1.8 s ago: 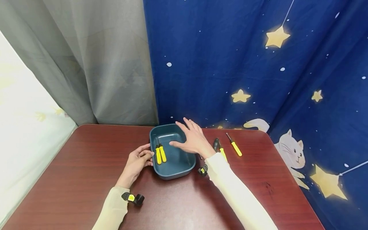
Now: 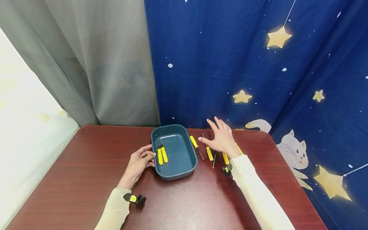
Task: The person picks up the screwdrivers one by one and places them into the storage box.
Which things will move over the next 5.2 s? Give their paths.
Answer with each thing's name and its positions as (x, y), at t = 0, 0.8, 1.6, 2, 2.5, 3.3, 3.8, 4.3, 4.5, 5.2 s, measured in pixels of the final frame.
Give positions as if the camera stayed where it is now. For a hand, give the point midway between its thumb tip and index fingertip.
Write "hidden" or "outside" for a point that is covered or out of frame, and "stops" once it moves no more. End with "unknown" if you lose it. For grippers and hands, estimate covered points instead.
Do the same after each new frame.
yellow-handled screwdriver: (238, 147) (238, 147) (238, 147) (238, 147) (234, 145) (234, 145) (235, 146) (233, 144) (232, 144) (228, 143)
right hand: (200, 129) (212, 130) (222, 133) (226, 136) (229, 141) (231, 144) (231, 144) (229, 144) (228, 143) (225, 143)

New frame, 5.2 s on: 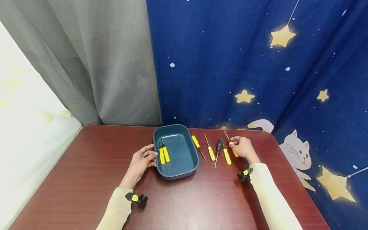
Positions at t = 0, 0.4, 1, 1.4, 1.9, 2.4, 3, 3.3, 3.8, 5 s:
yellow-handled screwdriver: (232, 144) (230, 143) (228, 142) (223, 141) (219, 140) (215, 139) (211, 137) (208, 136) (203, 136) (186, 138)
right hand: (228, 143) (227, 142) (223, 140) (219, 139) (215, 138) (212, 137) (207, 136) (204, 135) (199, 134) (182, 137)

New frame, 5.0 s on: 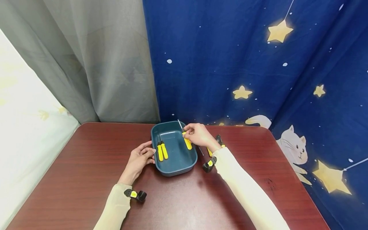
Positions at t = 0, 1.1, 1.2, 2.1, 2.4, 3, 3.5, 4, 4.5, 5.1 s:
yellow-handled screwdriver: (185, 135) (175, 137) (174, 137) (171, 140) (170, 141) (167, 145) stops
right hand: (180, 134) (170, 135) (169, 135) (167, 140) (166, 141) (164, 144) (161, 144) (160, 145) (161, 143) (160, 141)

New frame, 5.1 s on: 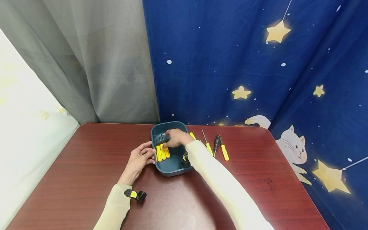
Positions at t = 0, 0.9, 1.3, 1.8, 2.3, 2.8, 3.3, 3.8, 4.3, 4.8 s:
right hand: (160, 142) (158, 142) (160, 139) (168, 134) (175, 132) (186, 130) (198, 129) (208, 131) (216, 136) (218, 142)

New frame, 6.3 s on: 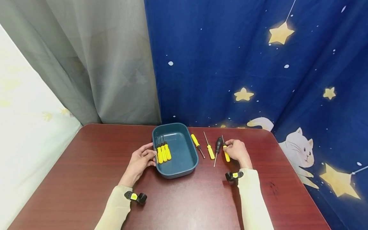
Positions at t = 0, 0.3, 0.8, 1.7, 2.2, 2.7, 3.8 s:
yellow-handled screwdriver: (225, 149) (226, 148) (224, 143) (219, 142) (216, 142) (211, 141) (204, 140)
right hand: (222, 147) (222, 145) (221, 143) (216, 142) (212, 141) (207, 142) (198, 140)

